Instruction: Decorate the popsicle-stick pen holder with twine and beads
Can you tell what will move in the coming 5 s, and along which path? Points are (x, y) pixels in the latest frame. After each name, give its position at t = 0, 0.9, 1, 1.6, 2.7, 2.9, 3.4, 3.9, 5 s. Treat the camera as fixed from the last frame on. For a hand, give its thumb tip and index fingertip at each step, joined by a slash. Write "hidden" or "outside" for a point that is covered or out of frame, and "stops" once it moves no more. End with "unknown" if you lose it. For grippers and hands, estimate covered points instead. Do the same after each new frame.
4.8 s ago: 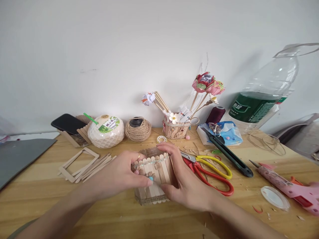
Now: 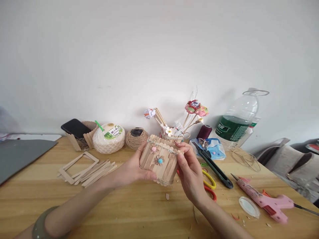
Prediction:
popsicle-stick pen holder with pink and blue bead flowers: (159, 160) (150, 148) (150, 148) (150, 149) (152, 154) stops
left hand: (160, 175)/(152, 142) (151, 154)/(143, 140) (152, 156)/(143, 140) (154, 158)/(138, 139) (155, 163)/(138, 144) (156, 165)/(136, 142) (155, 168)/(133, 142) (154, 163)/(135, 143) (155, 166)/(137, 144)
right hand: (179, 153)/(178, 156) (155, 165)/(164, 144) (155, 165)/(164, 144) (173, 154)/(170, 149) (188, 145)/(184, 146) (176, 155)/(172, 156) (170, 155)/(168, 156) (185, 145)/(184, 148) (173, 156)/(169, 156)

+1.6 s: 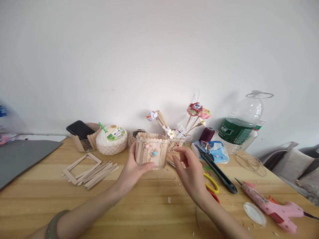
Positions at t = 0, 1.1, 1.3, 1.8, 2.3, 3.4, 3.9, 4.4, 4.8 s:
popsicle-stick pen holder with pink and blue bead flowers: (152, 151) (153, 156) (152, 156) (152, 157) (151, 156) (152, 157) (153, 159) stops
left hand: (155, 160)/(139, 141) (157, 166)/(140, 146) (157, 167)/(137, 143) (157, 170)/(135, 144) (156, 166)/(137, 145) (157, 169)/(138, 146) (157, 171)/(138, 148) (155, 171)/(139, 147) (157, 169)/(141, 148)
right hand: (174, 157)/(172, 152) (190, 148)/(186, 149) (178, 157)/(173, 158) (172, 158)/(170, 158) (187, 147)/(186, 151) (175, 159)/(170, 159) (173, 160)/(169, 158) (171, 160)/(169, 164) (180, 156)/(176, 160)

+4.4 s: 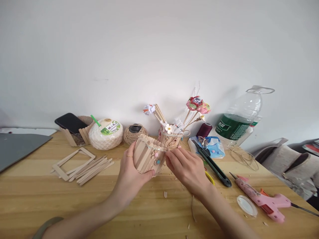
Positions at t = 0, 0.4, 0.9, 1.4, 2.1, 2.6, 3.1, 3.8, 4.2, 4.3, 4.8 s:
left hand: (152, 166)/(135, 142) (154, 165)/(138, 143) (150, 158)/(136, 142) (150, 164)/(136, 151) (154, 171)/(160, 162) (170, 151)/(171, 158) (174, 168)/(176, 171) (170, 164)/(178, 168) (172, 160)/(168, 165) (172, 160)/(168, 165) (166, 155)/(166, 168)
right hand: (169, 156)/(167, 159) (178, 151)/(174, 155) (178, 146)/(180, 153) (178, 152)/(178, 156) (170, 161)/(173, 166) (172, 155)/(173, 161) (184, 173)/(189, 165) (180, 173)/(184, 167) (170, 165)/(173, 166) (170, 164)/(174, 167) (169, 171)/(172, 176)

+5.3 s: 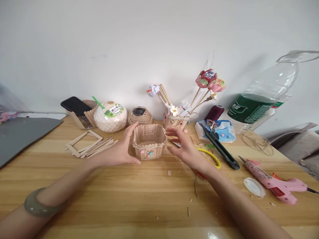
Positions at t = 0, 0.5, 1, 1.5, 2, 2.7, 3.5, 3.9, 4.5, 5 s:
popsicle-stick pen holder with pink and blue bead flowers: (150, 141) (150, 140) (150, 145) (146, 138) (141, 134) (142, 135) (139, 130) (138, 133) (137, 137) (145, 100)
left hand: (141, 162)/(138, 122) (146, 144)/(141, 126) (148, 150)/(138, 128) (144, 145)/(131, 126) (142, 142)/(127, 125) (139, 137)/(135, 128) (139, 136)/(127, 120) (135, 135)/(132, 126) (136, 141)/(129, 125) (143, 104)/(130, 86)
right hand: (166, 146)/(165, 131) (165, 141)/(167, 127) (157, 149)/(159, 148) (181, 129)/(174, 135) (155, 149)/(154, 161) (171, 139)/(169, 155) (153, 144)/(148, 145) (257, 80)/(220, 95) unknown

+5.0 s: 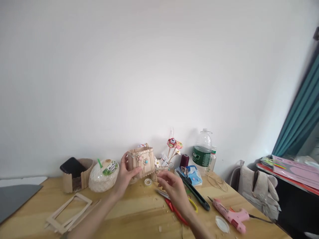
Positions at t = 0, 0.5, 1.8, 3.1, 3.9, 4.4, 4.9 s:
popsicle-stick pen holder with pink and blue bead flowers: (142, 162) (146, 147) (143, 150) (147, 154) stops
left hand: (140, 164)/(130, 151) (143, 149)/(136, 141) (141, 152)/(136, 146) (144, 153)/(142, 149) (142, 153)/(141, 148) (145, 151)/(142, 147) (147, 152)/(144, 147)
right hand: (157, 175)/(155, 178) (152, 151)/(151, 155) (150, 153)/(149, 153) (152, 153)/(152, 156) (154, 152)/(152, 153) (154, 152)/(156, 154) (154, 153)/(157, 156)

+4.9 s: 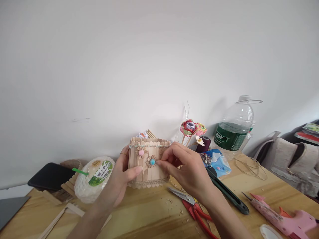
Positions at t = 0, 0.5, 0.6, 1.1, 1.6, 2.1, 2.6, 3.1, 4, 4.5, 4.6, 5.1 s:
popsicle-stick pen holder with pink and blue bead flowers: (149, 163) (152, 165) (151, 164) (145, 160) (144, 162) (145, 161) (144, 160) (145, 160) (138, 157) (143, 193) (147, 198) (146, 199)
left hand: (144, 162)/(140, 146) (145, 163)/(142, 149) (144, 163)/(141, 147) (142, 159)/(133, 141) (144, 161)/(131, 143) (143, 160)/(135, 142) (141, 157)/(134, 141) (139, 158)/(134, 141) (130, 159)/(130, 146) (140, 205)/(130, 172) (144, 212)/(132, 174) (147, 221)/(137, 182)
right hand: (159, 159)/(165, 166) (163, 158)/(168, 167) (163, 158)/(168, 166) (159, 161)/(155, 161) (161, 161)/(159, 166) (161, 160)/(156, 162) (161, 158)/(157, 160) (156, 161)/(153, 162) (186, 160)/(188, 175) outside outside outside

